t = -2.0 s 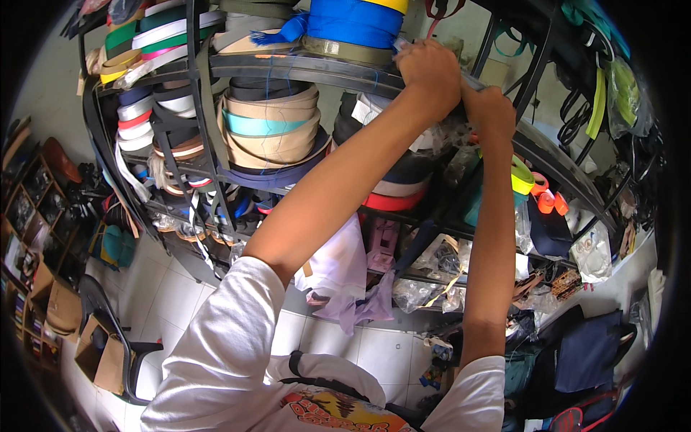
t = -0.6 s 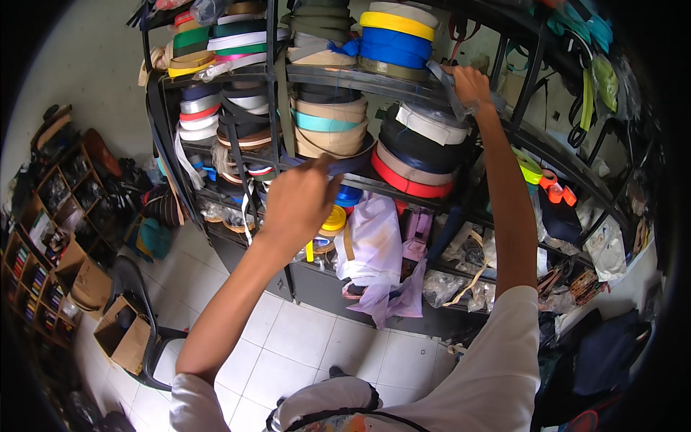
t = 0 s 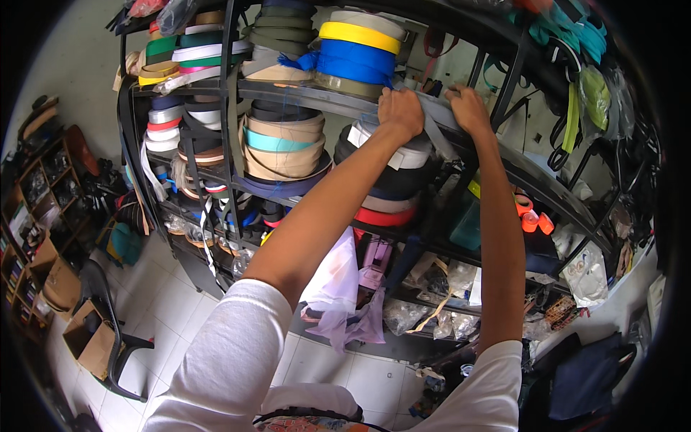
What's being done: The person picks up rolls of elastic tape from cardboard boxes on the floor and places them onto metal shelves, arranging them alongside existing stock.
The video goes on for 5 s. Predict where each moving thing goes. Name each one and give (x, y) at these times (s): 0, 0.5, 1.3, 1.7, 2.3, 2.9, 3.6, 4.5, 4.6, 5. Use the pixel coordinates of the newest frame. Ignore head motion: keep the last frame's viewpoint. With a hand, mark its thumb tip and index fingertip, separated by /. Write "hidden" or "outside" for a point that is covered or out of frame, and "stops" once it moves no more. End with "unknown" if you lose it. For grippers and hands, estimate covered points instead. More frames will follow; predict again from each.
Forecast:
gray tape roll: (434, 108) (418, 98) hidden hidden hidden hidden hidden hidden hidden hidden
cream tape roll: hidden hidden hidden hidden hidden hidden (33, 261) (64, 273) stops
left hand: (414, 109)/(403, 101) (421, 119)/(409, 112) (60, 275)/(63, 272) unknown
right hand: (443, 91)/(450, 88) (429, 90)/(444, 108) (54, 260)/(54, 261) unknown

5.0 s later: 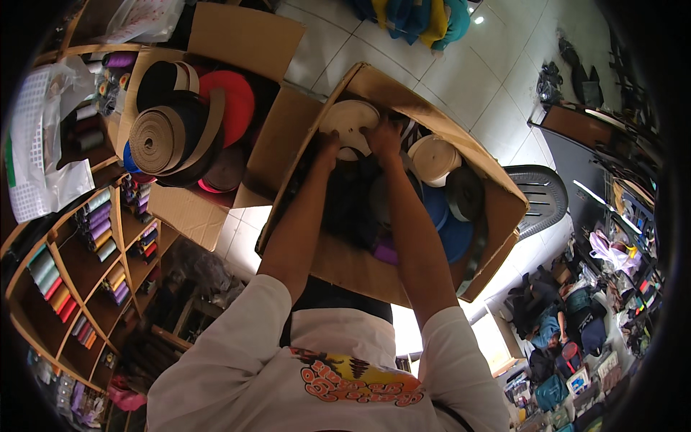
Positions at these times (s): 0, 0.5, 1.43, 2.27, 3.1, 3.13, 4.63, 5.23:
cream tape roll: (350, 126) (351, 134) (480, 399) (509, 404) (564, 379) (566, 378) hidden hidden
left hand: (335, 129)/(324, 129) (331, 137)/(325, 134) (483, 387)/(497, 364) (519, 397)/(526, 385) (569, 375)/(575, 367) (572, 374)/(578, 365) unknown
right hand: (358, 129)/(380, 114) (363, 130)/(382, 113) (480, 387)/(485, 372) (504, 407)/(509, 398) (560, 380)/(562, 374) (563, 379)/(566, 373) unknown

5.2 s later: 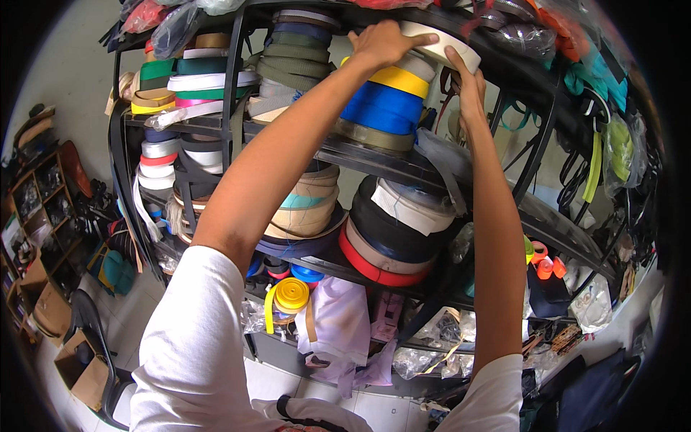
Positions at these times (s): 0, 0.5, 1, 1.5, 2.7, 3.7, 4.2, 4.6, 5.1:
cream tape roll: (437, 45) (404, 47) (394, 44) stops
left hand: (439, 46)/(400, 44) (404, 42)/(367, 45) (393, 40)/(356, 38) (324, 69)/(318, 69) unknown
right hand: (448, 53)/(456, 62) (413, 46)/(425, 57) (430, 45)/(427, 54) (434, 78)/(436, 77) unknown

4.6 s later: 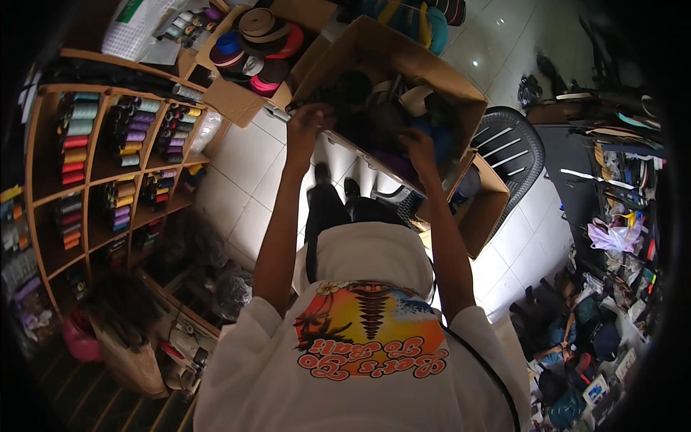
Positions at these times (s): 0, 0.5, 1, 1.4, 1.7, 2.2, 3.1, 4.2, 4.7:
dark green tape roll: (352, 89) (352, 89) (354, 90) (366, 86) (376, 79) (435, 155) (483, 362) (568, 352) (613, 314)
left hand: (321, 113)/(327, 106) (350, 92)/(344, 88) (352, 97)/(343, 97) (348, 93)/(344, 94) (359, 78)/(353, 80) (424, 138)/(422, 127) (486, 359)/(494, 346) (570, 347)/(574, 331) (610, 313)/(616, 296)
right hand: (401, 137)/(401, 132) (385, 115)/(389, 110) (363, 96)/(371, 85) (364, 82)/(380, 73) (385, 75)/(392, 80) (449, 180)/(447, 171) (481, 367)/(483, 362) (566, 355)/(564, 348) (604, 314)/(612, 307)

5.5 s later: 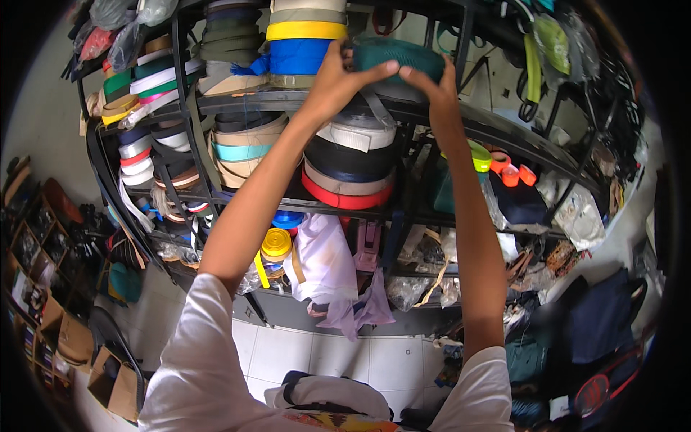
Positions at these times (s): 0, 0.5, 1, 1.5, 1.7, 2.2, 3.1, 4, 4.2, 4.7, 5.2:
dark green tape roll: (397, 60) (389, 71) (384, 69) (356, 77) hidden hidden hidden hidden hidden hidden hidden
left hand: (397, 69)/(357, 46) (392, 70)/(369, 61) (381, 64)/(368, 54) (213, 216)/(213, 210) (118, 349)/(116, 341) outside unknown
right hand: (407, 72)/(437, 52) (408, 60)/(420, 72) (402, 58)/(416, 68) (236, 211)/(234, 209) (126, 338)/(126, 332) outside unknown

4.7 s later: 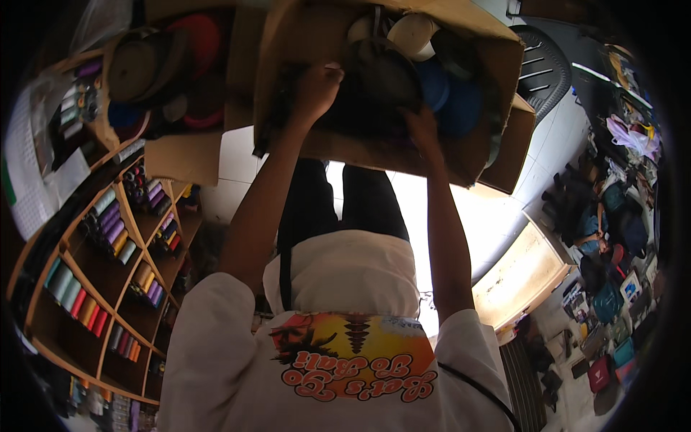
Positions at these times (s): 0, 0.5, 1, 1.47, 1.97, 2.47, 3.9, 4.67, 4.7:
blue tape roll: (457, 107) (457, 107) (457, 107) (458, 94) (488, 138) (502, 230) (554, 307) (620, 255) (622, 250)
left hand: (344, 72)/(338, 71) (386, 76)/(372, 82) (381, 74)/(356, 74) (392, 78)/(371, 79) (405, 64)/(370, 50) (515, 230)/(512, 200) (566, 305)/(568, 295) (626, 248)/(627, 241) (628, 244)/(629, 237)
right hand: (403, 110)/(407, 103) (392, 80)/(411, 97) (430, 111)/(450, 106) (447, 102)/(460, 104) (494, 148)/(504, 141) (520, 261)/(510, 228) (543, 315)/(544, 307) (618, 266)/(618, 255) (620, 262)/(621, 251)

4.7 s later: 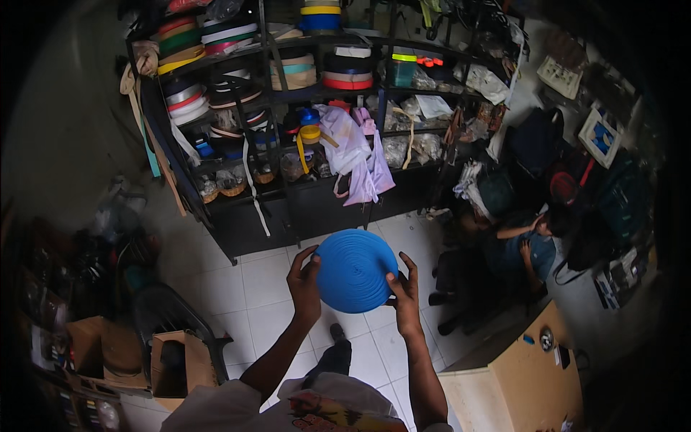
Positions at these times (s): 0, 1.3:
blue tape roll: (355, 270) (384, 13)
left hand: (318, 257)/(317, 248) (358, 11)/(355, 7)
right hand: (390, 275)/(405, 256) (392, 11)/(391, 12)

